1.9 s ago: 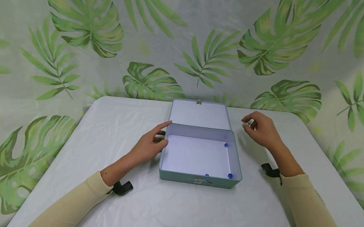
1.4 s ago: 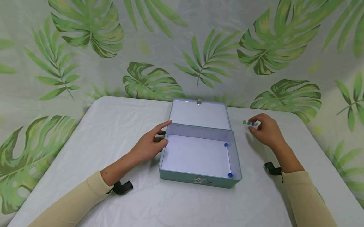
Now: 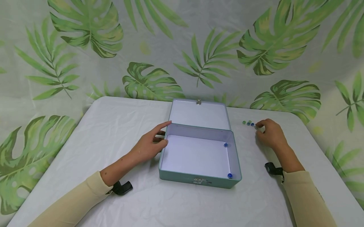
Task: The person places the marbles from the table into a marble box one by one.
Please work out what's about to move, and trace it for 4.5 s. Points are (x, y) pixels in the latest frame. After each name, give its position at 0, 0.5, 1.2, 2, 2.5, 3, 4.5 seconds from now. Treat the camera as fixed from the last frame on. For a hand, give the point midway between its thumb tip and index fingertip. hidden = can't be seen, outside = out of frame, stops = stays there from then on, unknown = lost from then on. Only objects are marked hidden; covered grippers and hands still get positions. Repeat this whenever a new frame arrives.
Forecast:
clear grey marble: (256, 127) (254, 130) (242, 130) (224, 130) (209, 141) (204, 154) hidden
right hand: (258, 128) (257, 130) (246, 127) (227, 132) (215, 138) (231, 127) (255, 127)

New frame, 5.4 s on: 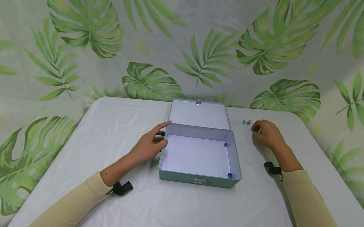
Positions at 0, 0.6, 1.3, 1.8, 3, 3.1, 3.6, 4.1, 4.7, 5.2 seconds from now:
dark blue marble: (253, 129) (244, 126) (229, 129) (217, 136) (224, 169) stops
right hand: (255, 131) (245, 127) (232, 130) (220, 137) (228, 129) (232, 127) (247, 121) (253, 123) (250, 126) (250, 128)

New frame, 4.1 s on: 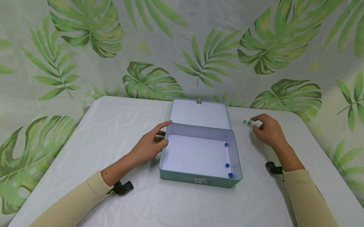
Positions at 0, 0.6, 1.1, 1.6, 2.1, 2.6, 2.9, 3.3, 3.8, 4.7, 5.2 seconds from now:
light blue marble: (249, 123) (249, 122) (248, 125) (249, 129) (244, 128) (237, 125) (231, 128) (220, 132) (205, 152) stops
right hand: (254, 123) (251, 126) (251, 128) (251, 131) (247, 129) (238, 126) (233, 127) (223, 132) (215, 136) (245, 119) (252, 123)

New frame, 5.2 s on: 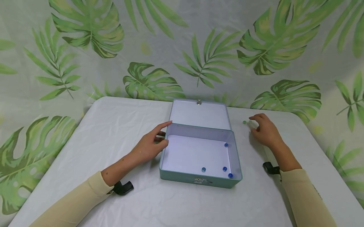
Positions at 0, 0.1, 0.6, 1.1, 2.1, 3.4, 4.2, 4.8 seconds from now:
clear yellowish marble: (250, 122) (250, 122) (250, 123) (250, 130) hidden (220, 134) (226, 176) (226, 176)
right hand: (252, 123) (253, 124) (252, 126) (251, 131) (245, 127) (221, 135) (221, 135) (241, 121)

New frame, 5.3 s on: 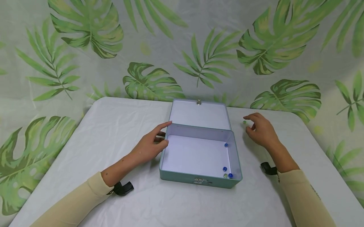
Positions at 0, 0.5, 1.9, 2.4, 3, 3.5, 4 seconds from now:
green marble: (245, 122) (244, 122) hidden (241, 128) (232, 128) (213, 138) (201, 152)
right hand: (247, 123) (248, 125) (247, 132) (243, 129) (234, 128) (215, 139) (212, 139)

